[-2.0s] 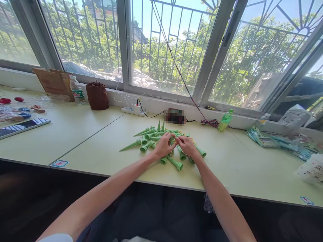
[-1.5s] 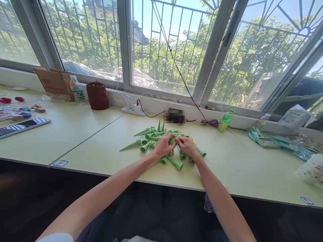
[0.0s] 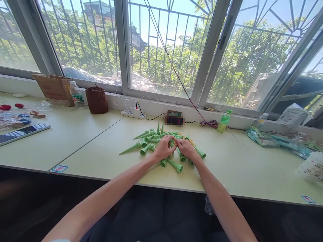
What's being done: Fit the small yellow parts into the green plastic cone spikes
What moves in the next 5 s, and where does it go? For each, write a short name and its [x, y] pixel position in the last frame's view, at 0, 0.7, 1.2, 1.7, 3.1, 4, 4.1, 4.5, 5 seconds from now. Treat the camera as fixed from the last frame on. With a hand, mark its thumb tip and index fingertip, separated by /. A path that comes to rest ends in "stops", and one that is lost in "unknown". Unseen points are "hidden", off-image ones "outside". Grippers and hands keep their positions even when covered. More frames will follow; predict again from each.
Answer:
left hand: [175, 146]/[176, 140] [174, 146]/[175, 141] [174, 146]/[175, 141] [175, 146]/[175, 140] [171, 144]/[177, 139] [174, 141]/[175, 139] [174, 141]/[175, 139] [172, 137]/[174, 138] [171, 138]/[172, 138]

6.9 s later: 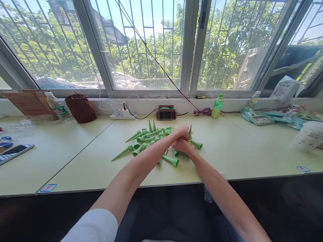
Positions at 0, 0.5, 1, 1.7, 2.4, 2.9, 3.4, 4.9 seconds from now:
left hand: [186, 141]/[188, 140] [185, 138]/[186, 137] [169, 124]/[169, 127] [170, 137]/[169, 140] [164, 131]/[161, 138] [164, 135]/[165, 133] [163, 135]/[164, 135] [166, 130]/[164, 135]

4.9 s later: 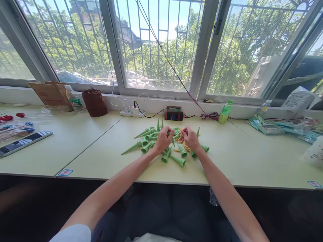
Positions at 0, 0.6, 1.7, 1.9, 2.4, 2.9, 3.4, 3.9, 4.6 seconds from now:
right hand: [181, 131]/[183, 133] [179, 132]/[177, 133] [176, 136]/[176, 136] [175, 136]/[175, 136] [176, 135]/[175, 134] [176, 135]/[176, 133] stops

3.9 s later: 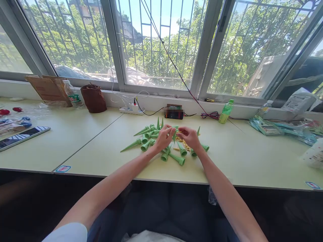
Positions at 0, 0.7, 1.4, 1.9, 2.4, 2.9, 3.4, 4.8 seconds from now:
left hand: [175, 130]/[175, 135] [176, 132]/[177, 135] [177, 132]/[176, 134] [177, 131]/[177, 134] [178, 134]/[178, 135] [179, 135]/[179, 135] [179, 136]/[180, 136] [178, 132]/[178, 133]

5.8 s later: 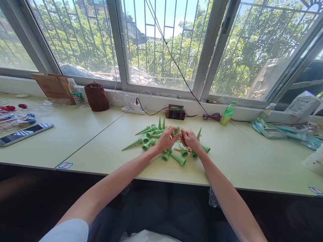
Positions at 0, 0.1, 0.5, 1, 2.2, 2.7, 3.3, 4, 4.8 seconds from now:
left hand: [180, 134]/[179, 131] [179, 133]/[178, 128] [172, 126]/[173, 136] [176, 128]/[172, 140] [180, 135]/[180, 134] [179, 133]/[179, 128] [176, 132]/[176, 131] [178, 131]/[178, 131] [179, 133]/[177, 128]

